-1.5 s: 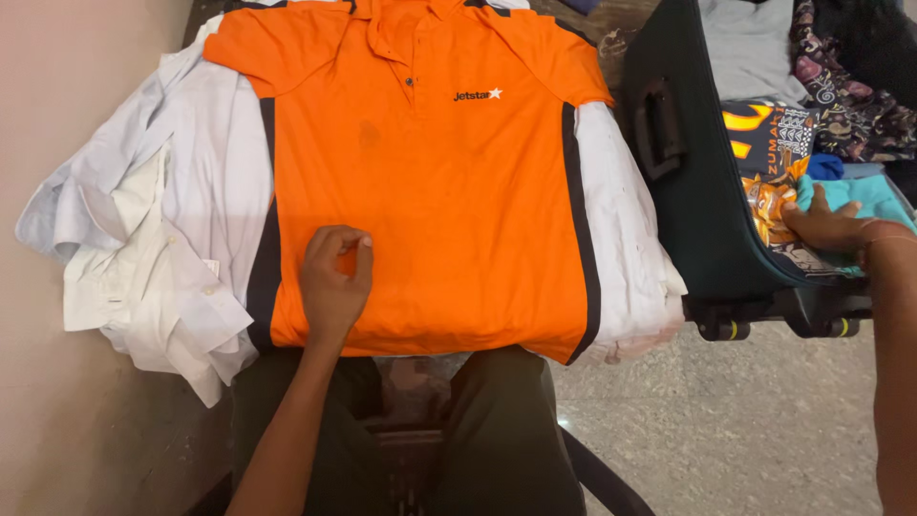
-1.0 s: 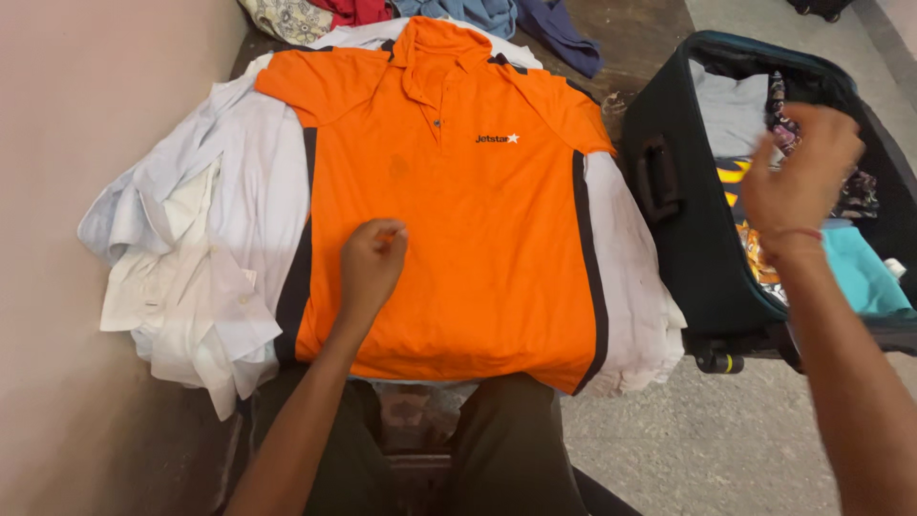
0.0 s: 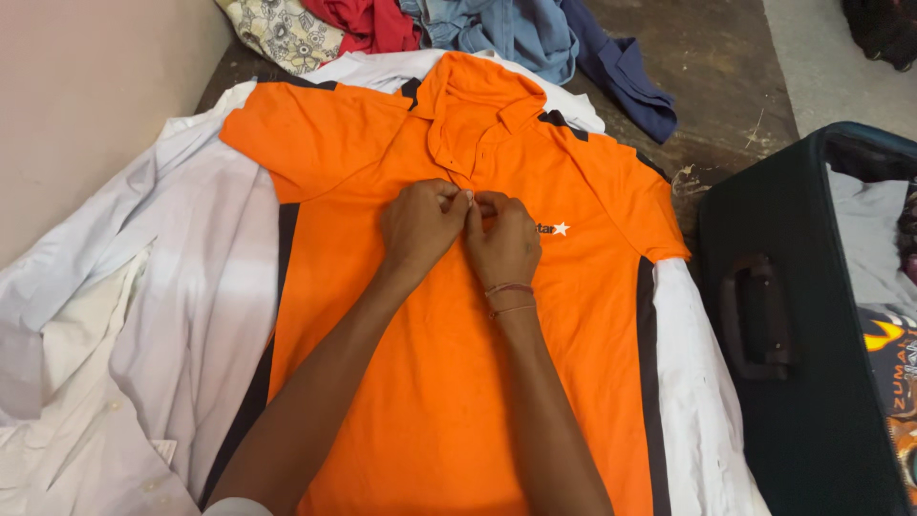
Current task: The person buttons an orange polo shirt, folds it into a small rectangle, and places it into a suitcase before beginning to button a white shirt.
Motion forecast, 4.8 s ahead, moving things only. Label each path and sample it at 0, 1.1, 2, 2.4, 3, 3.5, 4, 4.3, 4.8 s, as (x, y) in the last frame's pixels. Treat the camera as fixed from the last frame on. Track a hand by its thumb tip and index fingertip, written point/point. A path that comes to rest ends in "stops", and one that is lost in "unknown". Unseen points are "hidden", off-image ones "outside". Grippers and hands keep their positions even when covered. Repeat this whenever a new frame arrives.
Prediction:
left hand: (467, 195)/(458, 197) (466, 186)/(457, 195) (466, 187)/(464, 205) (464, 193)/(464, 194) (463, 192)/(463, 197) (462, 195)/(460, 208) (448, 177)/(450, 176) (466, 156)/(461, 138) (470, 160)/(458, 154)
right hand: (470, 201)/(479, 201) (489, 197)/(484, 190) (466, 195)/(475, 188) (466, 200)/(475, 199) (478, 197)/(478, 196) (479, 195)/(480, 192) (471, 192)/(472, 190) (453, 195)/(477, 193) (474, 186)/(477, 191)

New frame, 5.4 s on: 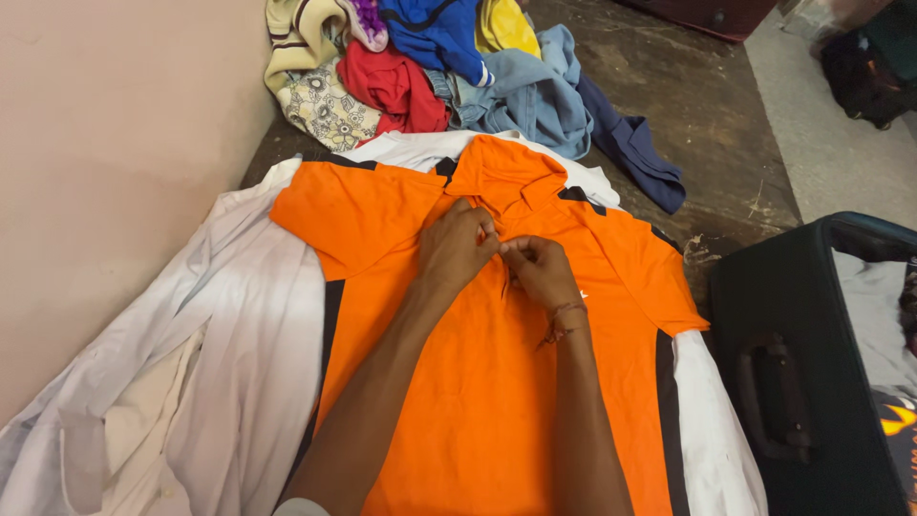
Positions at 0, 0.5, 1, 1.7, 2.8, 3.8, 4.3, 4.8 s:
left hand: (496, 239)/(484, 236) (486, 239)/(478, 234) (493, 240)/(484, 234) (504, 231)/(495, 231) (501, 225)/(497, 229) (494, 227)/(494, 229) (501, 229)/(497, 227) (495, 218)/(496, 230)
right hand: (503, 249)/(501, 256) (510, 258)/(502, 250) (500, 240)/(520, 242) (512, 231)/(515, 228) (510, 229)/(515, 229) (503, 235)/(501, 230) stops

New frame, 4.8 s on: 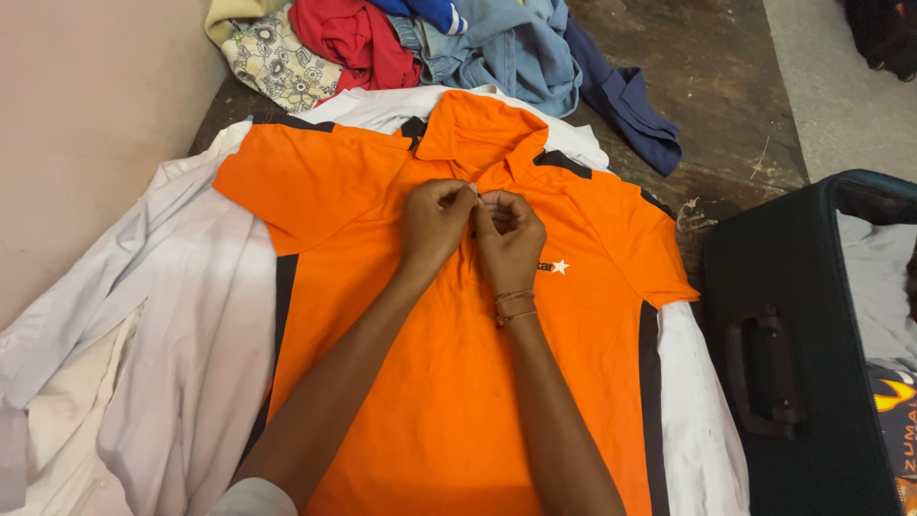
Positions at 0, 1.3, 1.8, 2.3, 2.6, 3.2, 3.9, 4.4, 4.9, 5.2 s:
orange polo shirt: (464, 327) (463, 328) (465, 329) (466, 336) (465, 341) (463, 317) (482, 355) (477, 321) (482, 377) (482, 377)
left hand: (472, 185)/(474, 198) (475, 191)/(480, 204) (475, 189)/(479, 199) (387, 149)/(371, 127) (370, 131)/(349, 132) (371, 114)/(350, 113) (321, 170)/(297, 135) (271, 148)/(266, 142) (259, 237)/(241, 211) outside
right hand: (478, 200)/(483, 200) (494, 197)/(493, 195) (487, 194)/(492, 199) (585, 195)/(602, 178) (587, 193)/(599, 189) (595, 178)/(606, 182) (651, 233)/(669, 221) (661, 226)/(670, 227) (628, 316)/(677, 290) (620, 422)/(661, 380)

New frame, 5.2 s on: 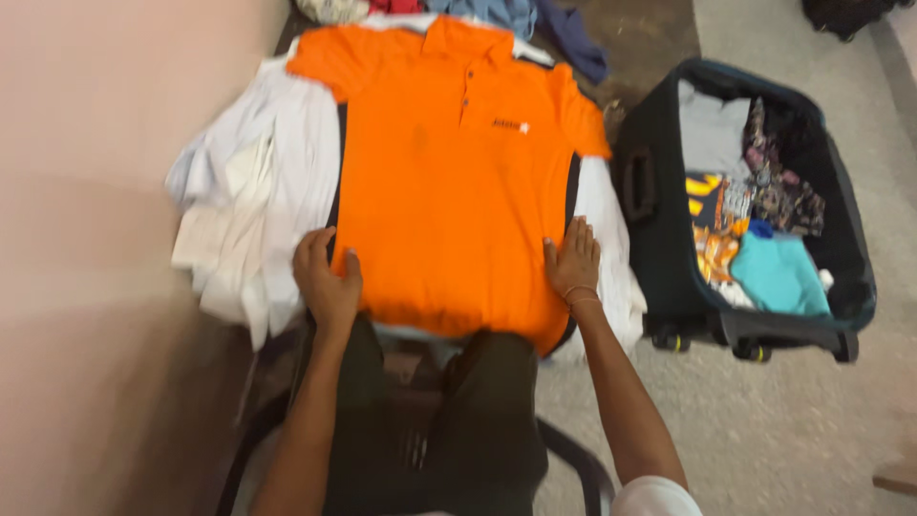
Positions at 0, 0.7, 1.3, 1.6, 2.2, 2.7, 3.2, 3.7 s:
orange polo shirt: (453, 172) (460, 199) (463, 220) (472, 231) (471, 240) (470, 236) (467, 265) (469, 260)
left hand: (351, 252)/(331, 229) (346, 310)/(330, 314) (321, 322)/(317, 329) (345, 318)/(322, 314) (312, 315)/(310, 319) (307, 336)/(307, 330) (302, 378)/(308, 365) (303, 401)/(304, 396)
right hand: (548, 241)/(578, 218) (558, 347)/(578, 342) (585, 350)/(580, 343) (604, 346)/(606, 337) (614, 363)/(608, 352) (594, 381)/(594, 374) (608, 413)/(602, 402) (610, 432)/(600, 419)

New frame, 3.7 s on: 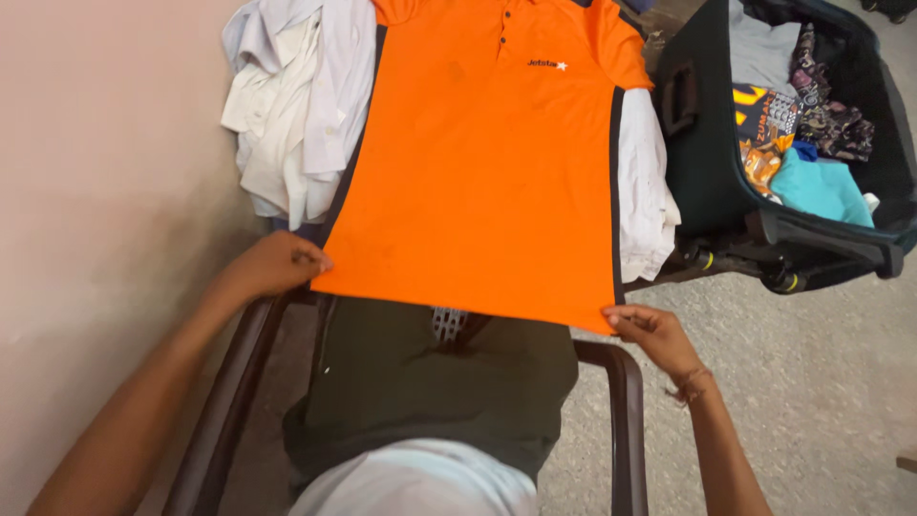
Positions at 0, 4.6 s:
orange polo shirt: (490, 132) (449, 142)
left hand: (323, 267)/(323, 267) (521, 328)/(516, 317)
right hand: (614, 322)/(605, 314) (560, 60)/(576, 54)

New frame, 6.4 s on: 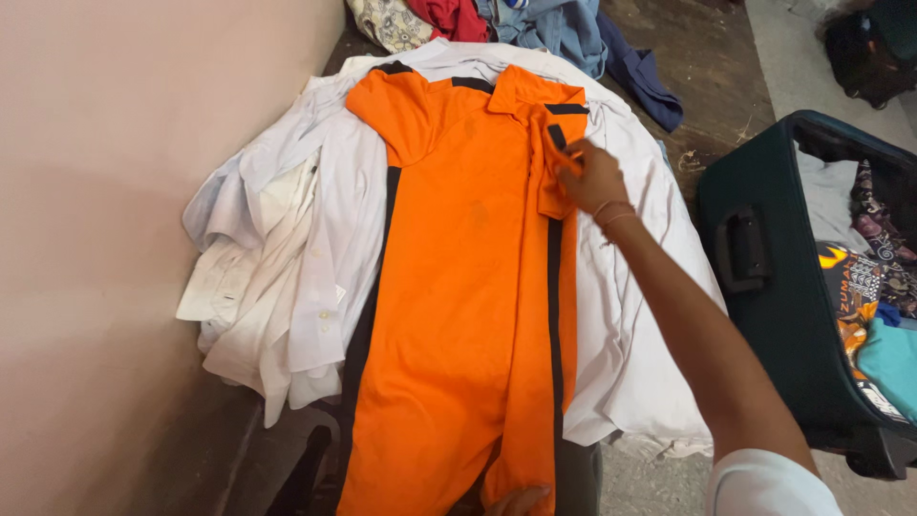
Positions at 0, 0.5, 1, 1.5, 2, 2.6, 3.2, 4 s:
orange polo shirt: (473, 275) (476, 269) (469, 276) (467, 274) (467, 274) (488, 275) (502, 274) (502, 272)
right hand: (559, 169)/(568, 152) (524, 181)/(548, 152) (515, 234)/(551, 200) (396, 97)/(408, 76) (381, 92)/(402, 82) (541, 105)/(531, 79) (601, 140)/(585, 122) (460, 163)/(467, 130)

